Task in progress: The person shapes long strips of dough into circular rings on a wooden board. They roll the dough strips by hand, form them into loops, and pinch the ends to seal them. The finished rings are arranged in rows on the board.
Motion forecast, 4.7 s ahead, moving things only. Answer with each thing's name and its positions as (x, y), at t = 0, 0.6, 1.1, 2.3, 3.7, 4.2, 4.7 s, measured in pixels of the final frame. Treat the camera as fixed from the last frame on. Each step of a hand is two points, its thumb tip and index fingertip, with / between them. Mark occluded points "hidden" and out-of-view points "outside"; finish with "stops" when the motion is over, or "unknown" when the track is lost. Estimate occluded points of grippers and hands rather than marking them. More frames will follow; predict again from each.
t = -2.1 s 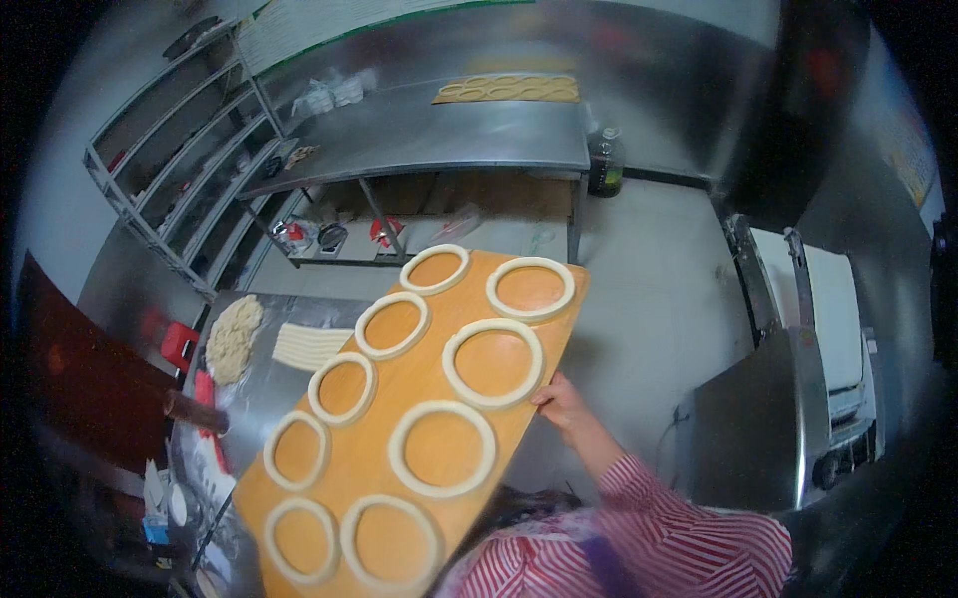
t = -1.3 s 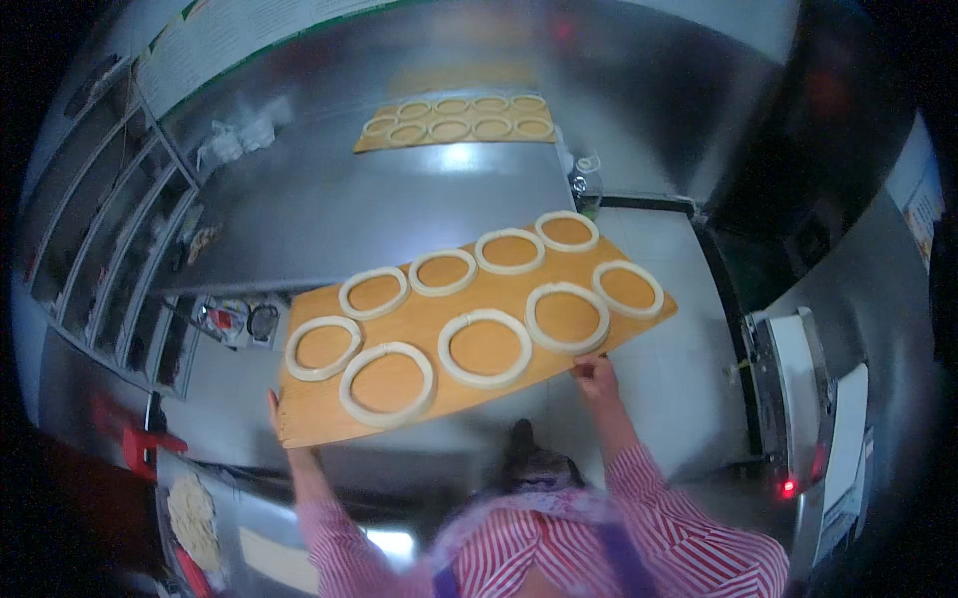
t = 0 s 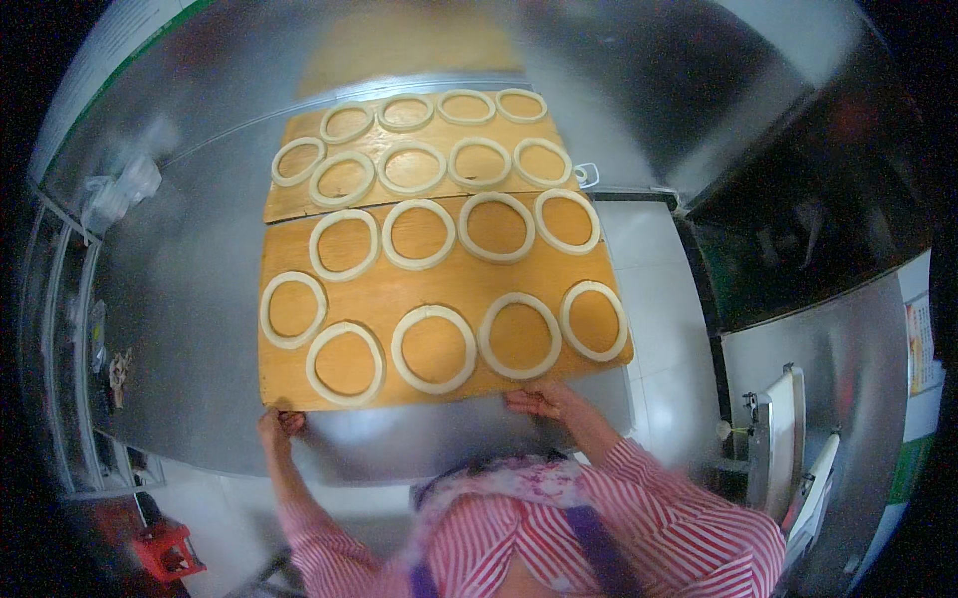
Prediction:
wooden board with dough rings: (445, 296) outside stops
left hand: (274, 403)/(285, 405) (315, 464)/(319, 462) (489, 568)/(486, 563) outside outside outside outside
right hand: (519, 383)/(510, 382) (520, 388)/(515, 396) (445, 476)/(459, 476) outside outside outside outside

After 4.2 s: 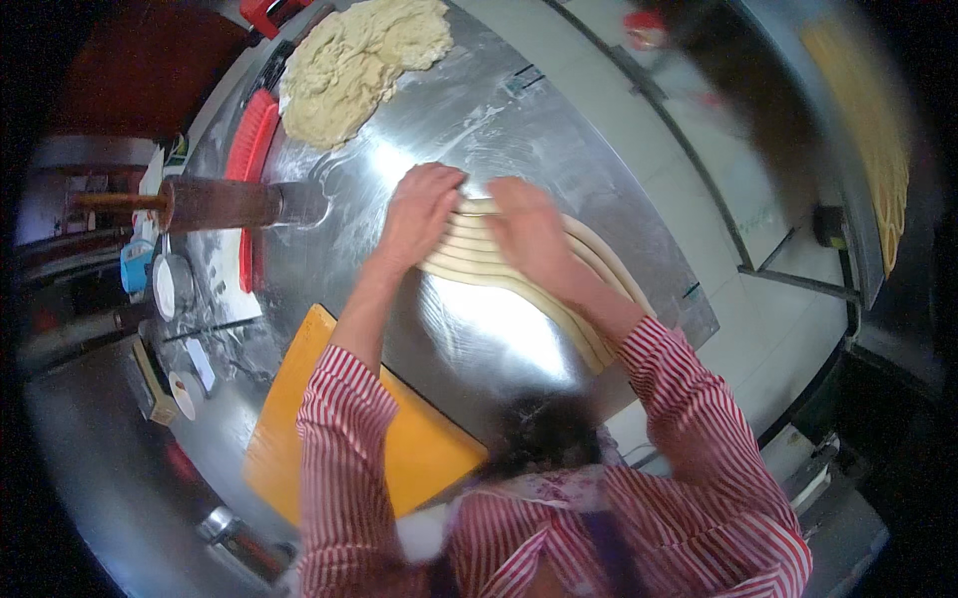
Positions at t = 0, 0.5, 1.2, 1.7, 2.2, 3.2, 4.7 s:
bunch of dough strips: (531, 269) (513, 291) (502, 323) stops
long dough strip: hidden (508, 248) (502, 283) (493, 341) (334, 442) stops
left hand: (456, 195)/(461, 174) (456, 262)/(458, 240) (444, 303)/(435, 285) (417, 387)/(412, 364) (317, 475)/(307, 466) (336, 478)/(316, 466) (328, 476)/(303, 467)
right hand: (484, 224)/(487, 195) (501, 275)/(506, 244) (563, 294)/(565, 272) (605, 308)/(605, 291) (390, 409)/(363, 405) (346, 478)/(320, 467) (339, 468)/(311, 458)

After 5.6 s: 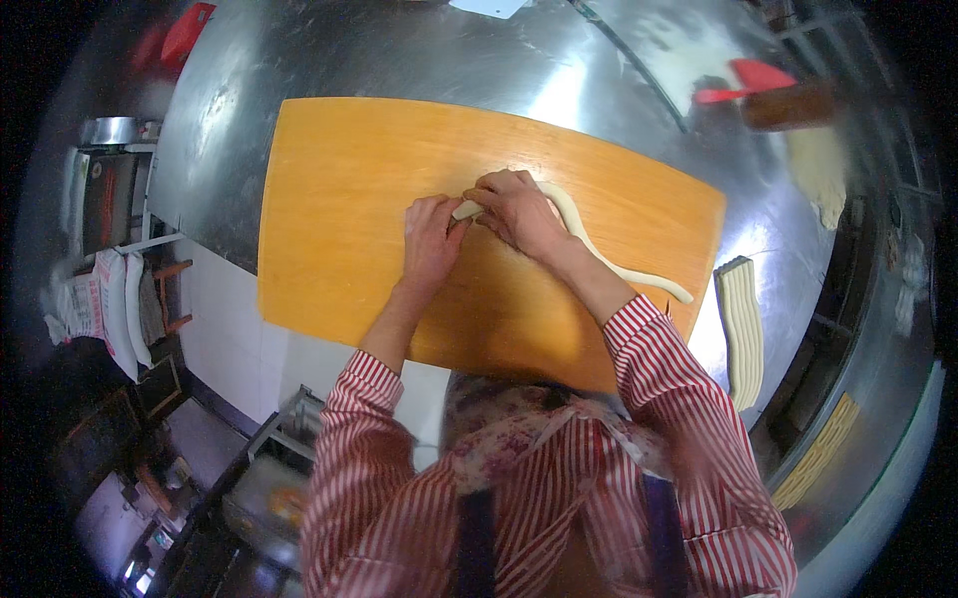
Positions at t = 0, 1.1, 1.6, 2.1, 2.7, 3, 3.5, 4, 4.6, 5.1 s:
long dough strip: (560, 199) (652, 176) (686, 186) (688, 184) (694, 187) (694, 186) (698, 189) (696, 188) (692, 186) (687, 183)
left hand: (466, 224)/(458, 198) (578, 187)/(570, 172) (630, 188)/(622, 167) (652, 181)/(652, 159) (631, 252)/(634, 211) (624, 267)/(650, 259) (663, 254)/(669, 244) (666, 242)/(667, 240) (665, 279)/(670, 260) (665, 271)/(671, 258)
right hand: (487, 219)/(474, 195) (680, 208)/(690, 201) (679, 265)/(692, 266) (696, 221)/(710, 218) (691, 275)/(716, 251) (689, 288)/(685, 266) (659, 268)/(675, 243) (658, 259)/(680, 233) (687, 279)/(687, 260) (689, 269)/(690, 253)

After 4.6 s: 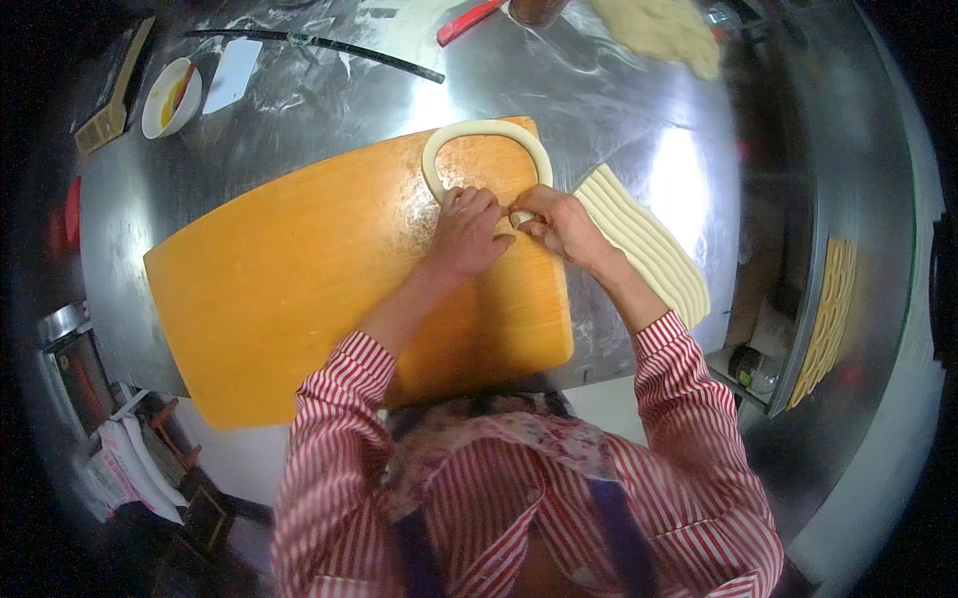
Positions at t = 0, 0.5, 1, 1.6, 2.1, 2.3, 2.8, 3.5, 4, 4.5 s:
left hand: (509, 236)/(504, 215) (505, 229)/(505, 212) (483, 222)/(489, 210) (487, 218)/(490, 207) (492, 213)/(496, 205) (488, 215)/(497, 206) (479, 217)/(499, 195) (489, 232)/(493, 211) (495, 218)/(498, 207) (493, 224)/(497, 210)
right hand: (530, 225)/(518, 206) (528, 214)/(522, 196) (520, 221)/(520, 205) (517, 215)/(517, 202) (516, 213)/(514, 204) (518, 217)/(512, 206) (503, 222)/(506, 206) (524, 227)/(519, 209) (518, 214)/(514, 202) (516, 233)/(512, 208)

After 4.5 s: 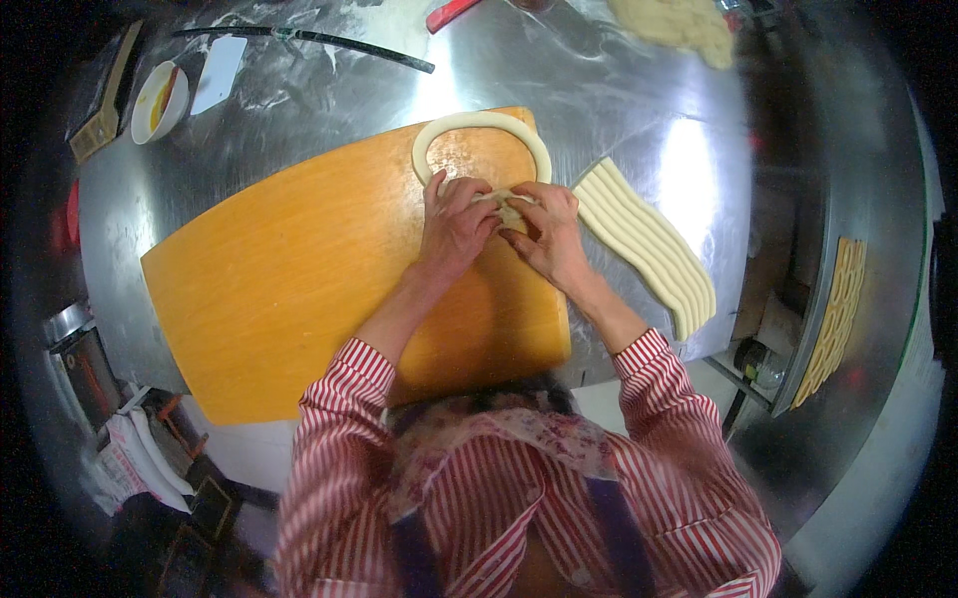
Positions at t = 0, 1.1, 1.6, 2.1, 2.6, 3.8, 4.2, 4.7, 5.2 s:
long dough strip: (479, 120) (478, 119) (480, 119) (479, 119) (480, 121) (480, 160) (483, 165) (481, 157) (486, 130)
left hand: (489, 221)/(494, 206) (493, 216)/(495, 207) (501, 219)/(501, 194) (504, 206)/(502, 192) (491, 248)/(501, 207) (479, 172)/(483, 148) (478, 173)/(481, 154) (455, 174)/(452, 149) (474, 138)/(480, 118)
right hand: (513, 231)/(508, 204) (512, 224)/(509, 206) (528, 225)/(530, 208) (540, 221)/(544, 206) (536, 169)/(554, 150) (494, 176)/(504, 150) (517, 201)/(524, 181) (508, 168)/(510, 150) (489, 137)/(491, 119)

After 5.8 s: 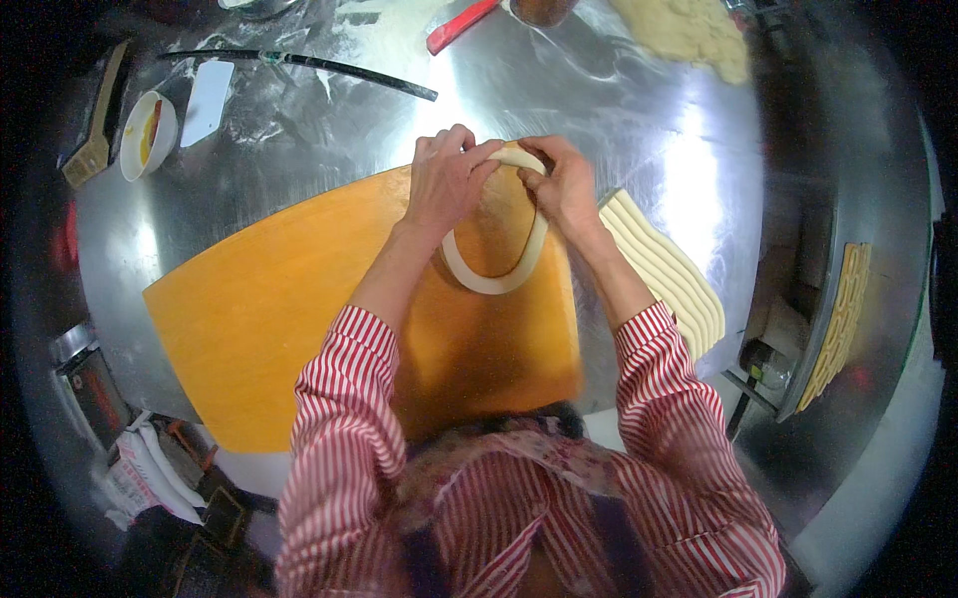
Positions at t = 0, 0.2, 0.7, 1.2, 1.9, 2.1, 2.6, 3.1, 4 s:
long dough strip: hidden hidden hidden hidden hidden hidden (644, 285) (644, 285) (583, 351)
left hand: (494, 168)/(499, 144) (497, 166)/(501, 138) (450, 191)/(437, 152) (481, 169)/(478, 144) (461, 188)/(471, 147) (469, 257)/(485, 216) (487, 275)/(505, 236) (607, 306)/(632, 274) (482, 350)/(492, 334)
right hand: (519, 176)/(524, 145) (531, 207)/(546, 153) (536, 219)/(560, 168) (515, 167)/(518, 148) (531, 211)/(537, 176) (526, 281)/(520, 252) (609, 316)/(622, 292) (646, 342)/(675, 325) (646, 371)/(656, 361)

